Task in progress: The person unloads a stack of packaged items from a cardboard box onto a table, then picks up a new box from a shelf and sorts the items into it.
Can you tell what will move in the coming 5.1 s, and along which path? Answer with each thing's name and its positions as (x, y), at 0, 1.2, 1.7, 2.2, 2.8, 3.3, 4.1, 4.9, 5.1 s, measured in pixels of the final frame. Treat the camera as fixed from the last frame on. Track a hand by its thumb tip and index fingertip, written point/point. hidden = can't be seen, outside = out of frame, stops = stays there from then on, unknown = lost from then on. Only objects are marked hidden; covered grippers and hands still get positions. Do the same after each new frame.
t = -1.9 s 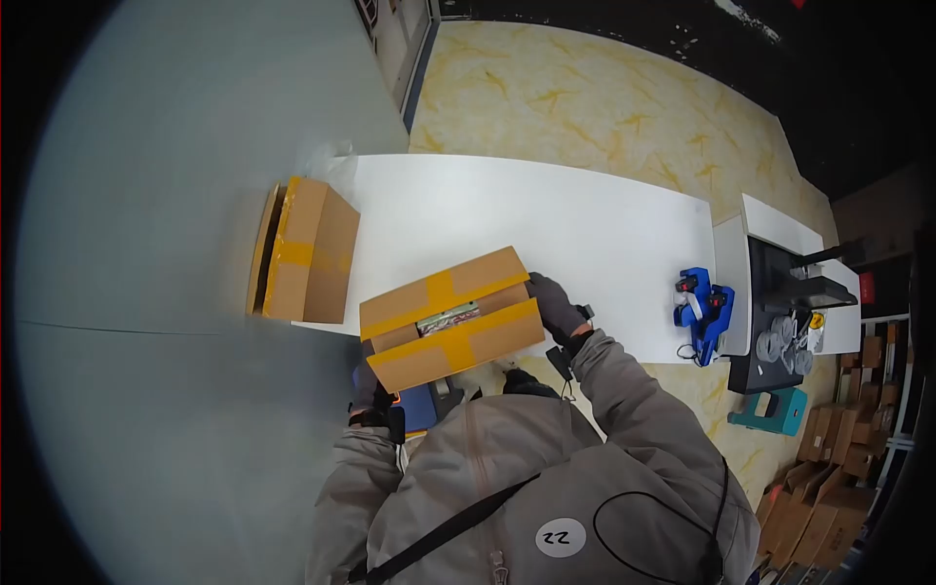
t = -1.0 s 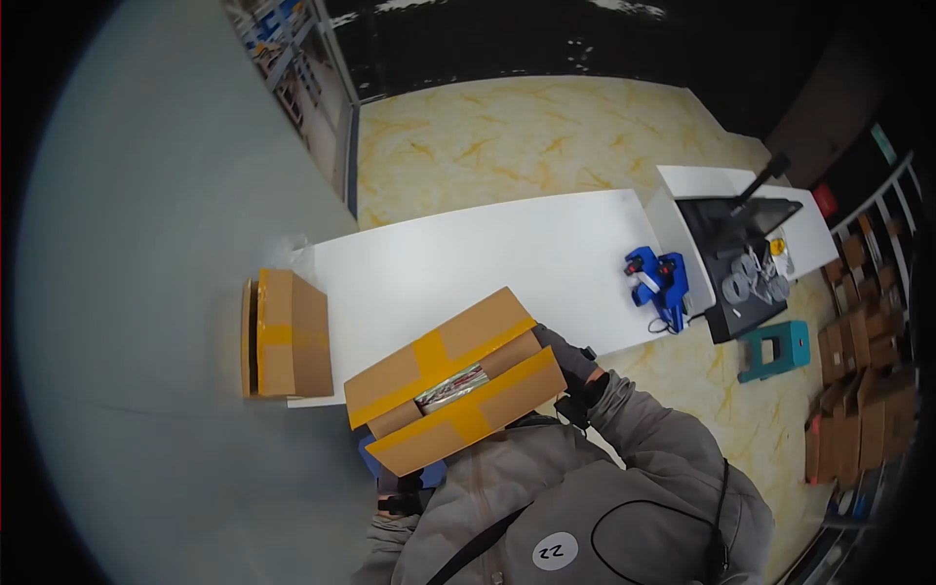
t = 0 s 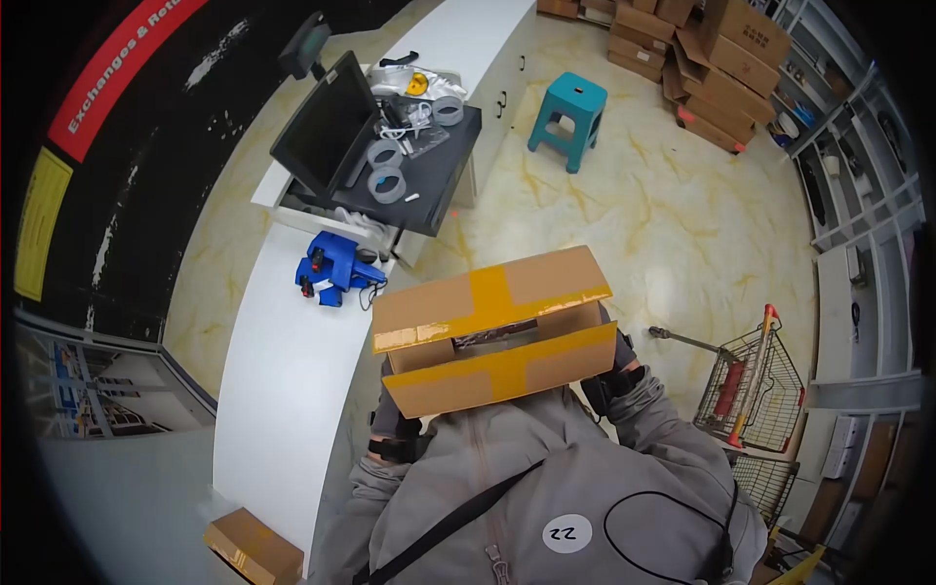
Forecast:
cardboard box with yellow tape: (494, 331) (574, 158) (571, 116) (560, 53) (505, 31) (481, 26) outside (466, 4) (467, 6)
bundle of red, blue and cream packets: (494, 336) hidden hidden (559, 51) (504, 26) (482, 21) outside stops
left hand: (411, 370)/(409, 352) (498, 128)/(514, 136) (506, 96)/(511, 104) (519, 37)/(511, 38) (462, 37)/(464, 43) (429, 30)/(435, 33) outside (465, 23)/(446, 27) (464, 18)/(450, 10)
right hand: (572, 312)/(557, 293) (620, 187)/(622, 175) (611, 140)/(611, 133) (592, 67)/(589, 66) (531, 27)/(529, 28) (498, 29)/(495, 31) outside outside outside/(496, 6)

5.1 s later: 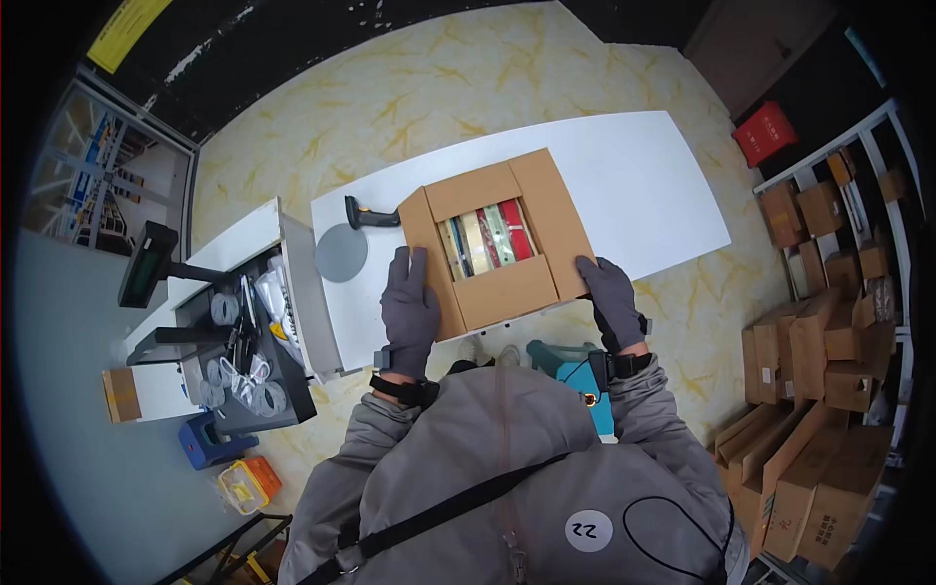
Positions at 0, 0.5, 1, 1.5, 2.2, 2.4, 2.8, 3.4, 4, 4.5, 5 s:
cardboard box with yellow tape: (490, 243) (479, 243) (464, 243) (469, 234) (476, 251) (476, 245) (477, 252) (493, 238) (497, 223) stops
left hand: (421, 288)/(418, 248) (437, 288)/(461, 272) (480, 320)/(490, 282) (483, 312)/(491, 294) (442, 214)/(451, 191) (436, 192)/(443, 165) (435, 189)/(434, 183) (470, 180)/(461, 155) (492, 238)/(485, 246) (511, 223)/(498, 247) (511, 219)/(496, 234)
right hand: (581, 259)/(576, 263) (560, 271)/(561, 267) (551, 245)/(556, 238) (531, 302)/(527, 262) (538, 320)/(539, 295) (536, 322)/(538, 296) (537, 323)/(537, 296) (559, 310)/(563, 283) (506, 264)/(546, 232) (508, 246)/(536, 245) (515, 237)/(524, 246)

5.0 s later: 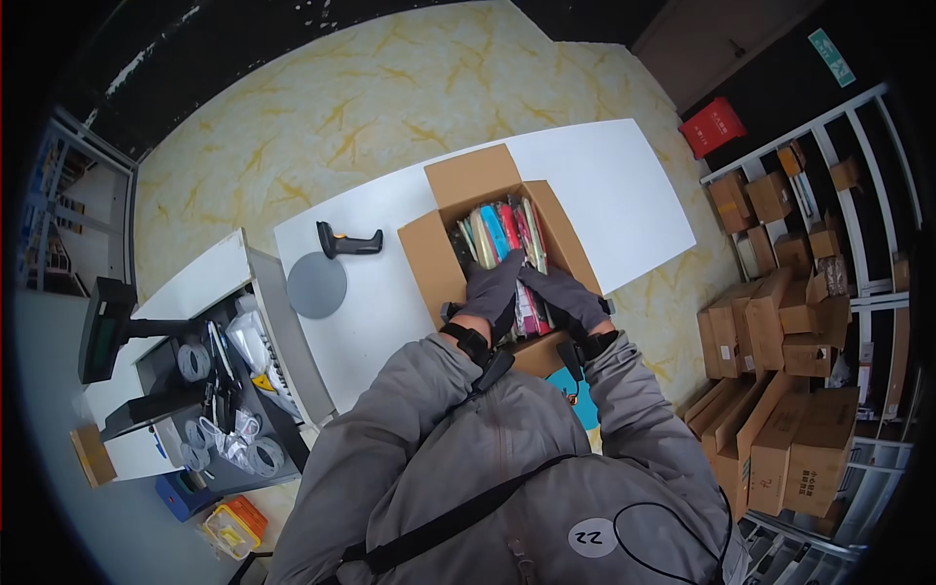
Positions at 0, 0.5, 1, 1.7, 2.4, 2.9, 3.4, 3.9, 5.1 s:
bundle of red, blue and cream packets: (509, 262) (536, 253) (566, 246) (561, 245) (393, 317) (411, 298) (407, 300) (409, 301) (395, 303)
left hand: (515, 248)/(491, 259) (550, 236)/(541, 232) (568, 234)/(568, 230) (563, 256)/(552, 226) (374, 317)/(393, 308) (402, 300)/(398, 298) (390, 311)/(379, 307) (380, 319)/(367, 313) (561, 275)/(544, 266)
right hand: (521, 266)/(521, 270) (551, 256)/(540, 261) (570, 250)/(559, 235) (569, 273)/(565, 241) (389, 332)/(400, 321) (407, 305)/(420, 300) (423, 299)/(452, 269) (431, 326)/(416, 303) (572, 301)/(581, 296)

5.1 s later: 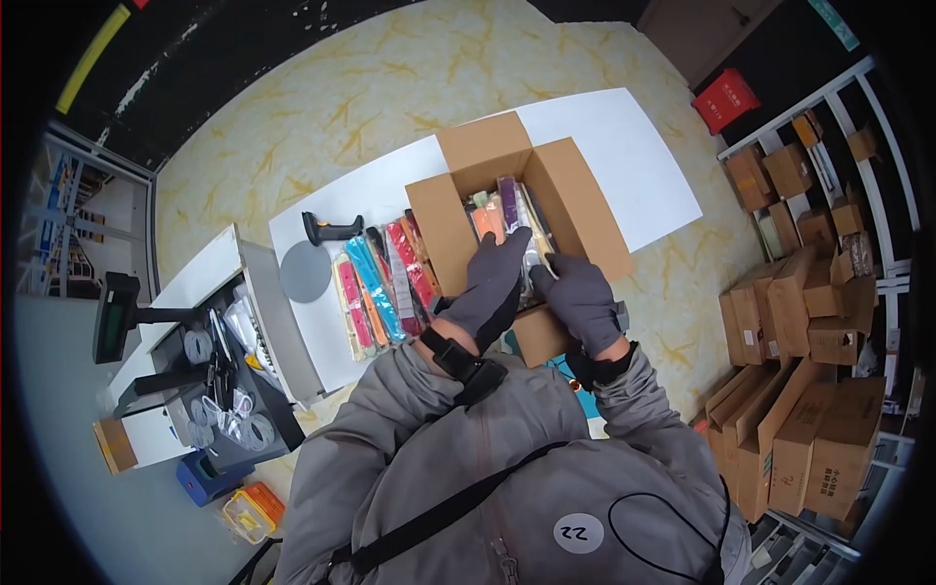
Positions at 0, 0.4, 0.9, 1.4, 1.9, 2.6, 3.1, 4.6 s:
bundle of purple, green and orange packets: (507, 230) (503, 220) (505, 221) (515, 224) (539, 211) (380, 239) (363, 282) (358, 282)
left hand: (522, 245)/(511, 238) (497, 205)/(486, 203) (513, 209)/(472, 214) (522, 198)/(498, 220) (545, 177)/(524, 191) (358, 234)/(360, 218) (346, 267)/(349, 278) (356, 290)/(340, 278)
right hand: (536, 273)/(551, 268) (515, 229)/(525, 228) (512, 229)/(522, 241) (513, 226)/(523, 238) (532, 205)/(538, 211) (367, 264)/(389, 237) (344, 293)/(358, 284) (356, 276)/(373, 239)

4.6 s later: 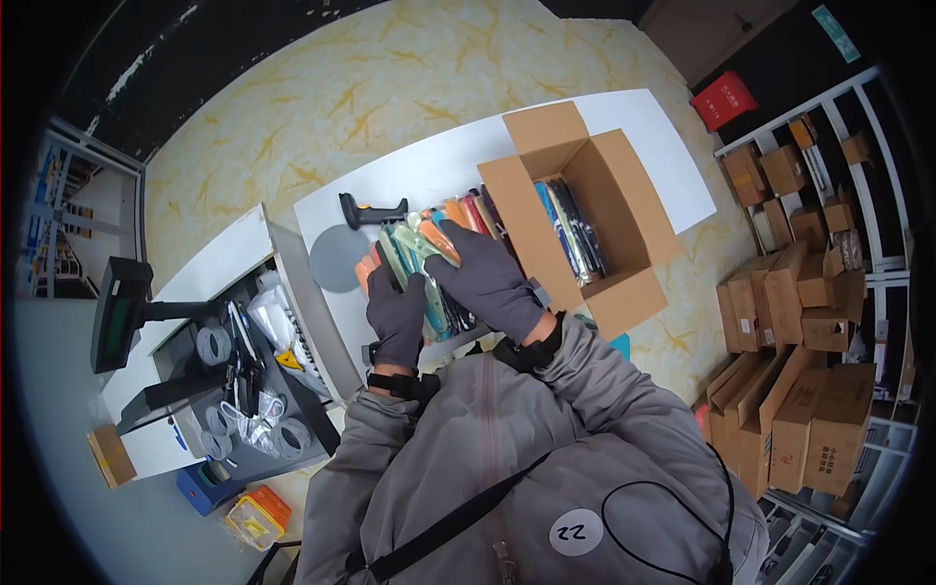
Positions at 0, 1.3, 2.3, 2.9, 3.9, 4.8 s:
bundle of purple, green and orange packets: (418, 268) (411, 298) stops
bundle of dark, blue and green packets: (570, 233) (541, 217) (590, 204) (462, 224) (441, 257) (440, 261)
left hand: (418, 275)/(395, 264) (546, 214)/(533, 214) (603, 192)/(592, 202) (484, 233)/(488, 231) (442, 279)/(411, 257) (392, 303)/(369, 295)
right hand: (439, 258)/(453, 220) (561, 224)/(568, 228) (601, 213)/(598, 220) (466, 270)/(475, 260) (471, 252)/(473, 251) (660, 248)/(680, 235)

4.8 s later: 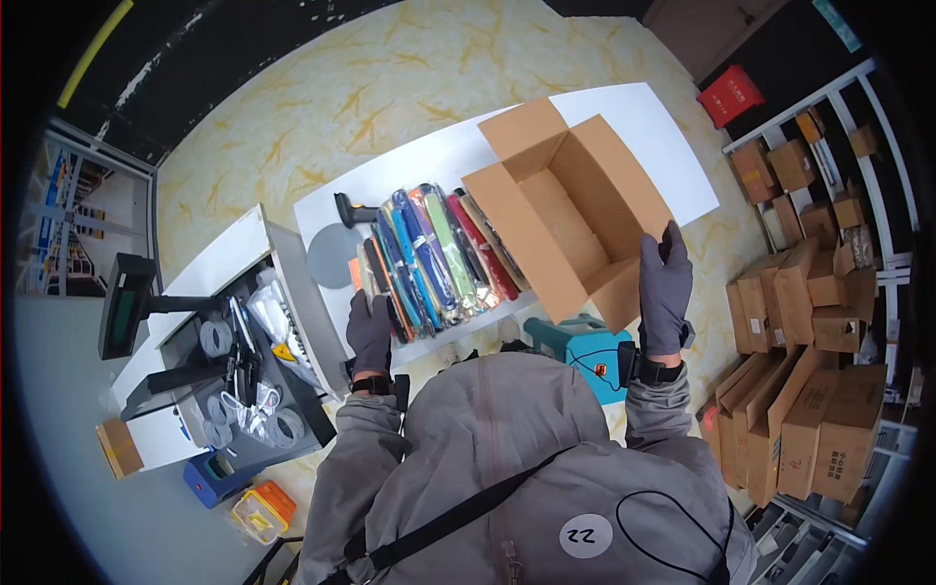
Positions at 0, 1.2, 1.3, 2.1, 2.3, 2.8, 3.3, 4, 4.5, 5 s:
cardboard box with yellow tape: (569, 214) (585, 204) (604, 212) (659, 399) (666, 418) (691, 439) (752, 413) (771, 304) (800, 250) (824, 235)
left hand: (382, 298)/(362, 290) (373, 282)/(352, 273) (404, 270)/(385, 252) (585, 397)/(589, 389) (618, 430)/(619, 422) (702, 496)/(709, 467) (748, 457)/(766, 418) (790, 328)/(778, 324) (819, 270)/(811, 268) (836, 229)/(831, 226)
right hand: (645, 238)/(669, 225) (665, 272)/(658, 276) (675, 304)/(667, 306) (642, 486)/(646, 479) (652, 505)/(656, 496) (694, 509)/(686, 503) (753, 464)/(741, 465) (796, 348)/(787, 349) (824, 293)/(818, 293) (838, 261)/(835, 261)

